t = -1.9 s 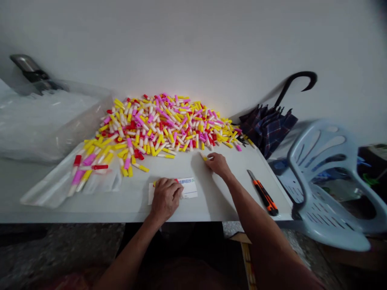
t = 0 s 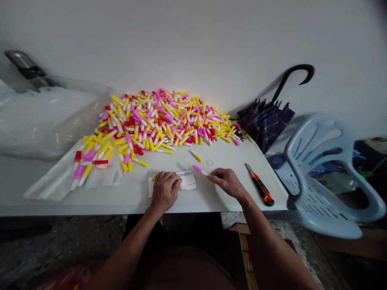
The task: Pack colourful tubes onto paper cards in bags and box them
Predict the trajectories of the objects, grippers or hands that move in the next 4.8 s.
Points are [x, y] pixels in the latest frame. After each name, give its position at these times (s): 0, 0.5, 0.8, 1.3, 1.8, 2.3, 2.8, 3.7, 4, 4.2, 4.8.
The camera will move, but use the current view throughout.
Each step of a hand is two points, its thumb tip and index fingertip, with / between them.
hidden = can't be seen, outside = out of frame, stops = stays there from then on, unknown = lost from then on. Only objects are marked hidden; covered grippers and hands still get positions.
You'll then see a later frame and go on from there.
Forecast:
clear bag of colourful tubes: [166, 180] [167, 180] [168, 180] [167, 180] [164, 181] [160, 183] stops
yellow-capped white tube: [195, 155] [195, 155] [195, 155] [195, 155] [195, 155] [195, 155] [195, 155] [215, 164] [214, 174] [208, 173] [205, 166]
pink-capped white tube: [201, 170] [182, 179] [183, 181] [184, 183] [181, 184] hidden hidden [174, 183] stops
left hand: [180, 179]/[181, 182] [180, 179]/[180, 181] [181, 179]/[180, 180] [182, 179]/[182, 182] [180, 178]/[180, 182] [179, 180]/[179, 184] [179, 180]/[178, 185] [142, 171]/[135, 161] [114, 177]/[108, 171] [132, 175]/[128, 170] [173, 184]/[173, 175]
right hand: [208, 174]/[209, 178] [189, 187]/[188, 190] [191, 187]/[186, 186] [188, 190]/[181, 183] [186, 189]/[181, 186] [182, 203]/[177, 187] [181, 204]/[173, 194] [214, 164]/[215, 160] [215, 172]/[216, 161] [207, 172]/[207, 161] [203, 166]/[204, 156]

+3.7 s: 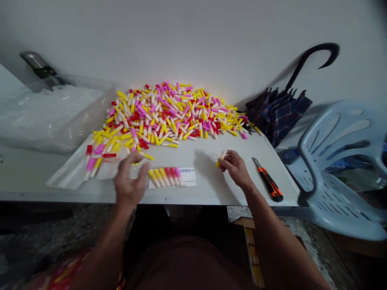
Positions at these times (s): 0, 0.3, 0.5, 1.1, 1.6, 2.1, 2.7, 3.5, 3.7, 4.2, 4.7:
yellow-capped white tube: [221, 159] [220, 168] [213, 167] [210, 160] [211, 151] hidden hidden [218, 142] stops
pink-capped white tube: hidden hidden hidden hidden hidden [205, 125] [221, 145] [207, 164] [204, 177] [187, 178] [184, 179]
left hand: [147, 164]/[141, 154] [122, 168]/[116, 163] [139, 167]/[135, 163] [178, 177]/[177, 169] [181, 176]/[180, 179] [184, 177]/[184, 181] [183, 176]/[185, 179] stops
right hand: [220, 159]/[221, 154] [220, 166]/[222, 156] [212, 167]/[213, 156] [208, 160]/[210, 150] [212, 151]/[214, 141] [205, 129]/[207, 128] [221, 138]/[220, 143] [212, 172]/[213, 176] [213, 183]/[215, 187] [191, 180]/[191, 185] [189, 185]/[184, 183]

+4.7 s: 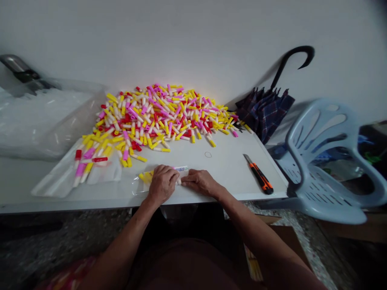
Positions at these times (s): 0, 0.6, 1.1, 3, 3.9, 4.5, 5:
white printed paper card: [181, 172] [180, 170] [189, 172] [220, 162] stops
clear bag of colourful tubes: [155, 179] [153, 179] [165, 176] [168, 219] [202, 212] [200, 213] [206, 212]
left hand: [178, 174]/[179, 177] [177, 173]/[178, 176] [185, 170]/[183, 167] [181, 195]/[180, 200] [214, 188]/[212, 190] [211, 191]/[207, 194] [215, 190]/[211, 192]
right hand: [183, 184]/[178, 183] [181, 188]/[178, 183] [189, 171]/[194, 176] [234, 148]/[240, 152] [221, 192]/[219, 199] [218, 195]/[216, 201] [225, 194]/[223, 201]

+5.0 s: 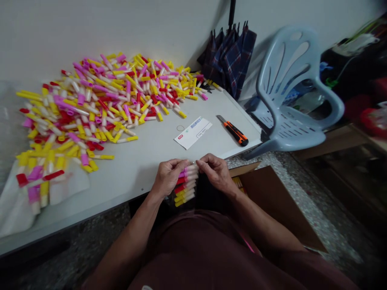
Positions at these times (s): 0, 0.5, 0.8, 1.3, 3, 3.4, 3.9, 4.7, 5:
clear bag of colourful tubes: [186, 184] [194, 182] [203, 182] [226, 182] hidden [271, 189] [269, 198] [272, 186] [251, 188]
left hand: [189, 161]/[188, 164] [203, 159]/[201, 164] [216, 160]/[213, 165] [246, 165]/[240, 168] [217, 163]/[215, 165] [215, 162]/[214, 164] [215, 163]/[214, 164] [289, 182]/[283, 181] [267, 171]/[261, 172]
right hand: [198, 162]/[200, 169] [210, 164]/[211, 170] [221, 167]/[221, 173] [251, 173]/[248, 179] unknown

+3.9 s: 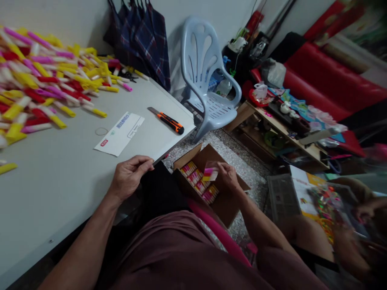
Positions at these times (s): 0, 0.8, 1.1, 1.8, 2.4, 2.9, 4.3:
clear bag of colourful tubes: [211, 172] [201, 166] [187, 175] [175, 184] [172, 190] [137, 201] [146, 224]
left hand: [151, 163]/[152, 163] [210, 158]/[209, 157] [194, 155]/[193, 156] [179, 162]/[179, 162] [171, 170]/[172, 171] [134, 175]/[138, 173] [136, 220]/[126, 209]
right hand: [217, 163]/[214, 168] [229, 149]/[222, 154] [205, 161]/[199, 161] [187, 164]/[186, 168] [182, 167]/[180, 175] [140, 170]/[142, 178] [156, 202]/[149, 195]

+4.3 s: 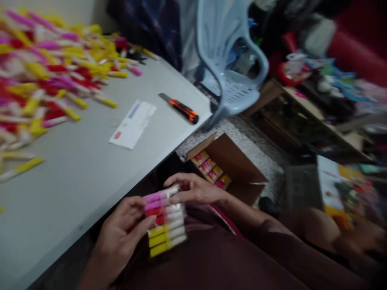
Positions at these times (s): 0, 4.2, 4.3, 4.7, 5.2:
left hand: [155, 215]/[146, 202] [156, 172]/[154, 166] [134, 182]/[133, 177] outside outside
right hand: [174, 201]/[167, 190] [196, 155]/[198, 150] [175, 162]/[175, 155] [132, 158]/[139, 153] [135, 160]/[141, 156]

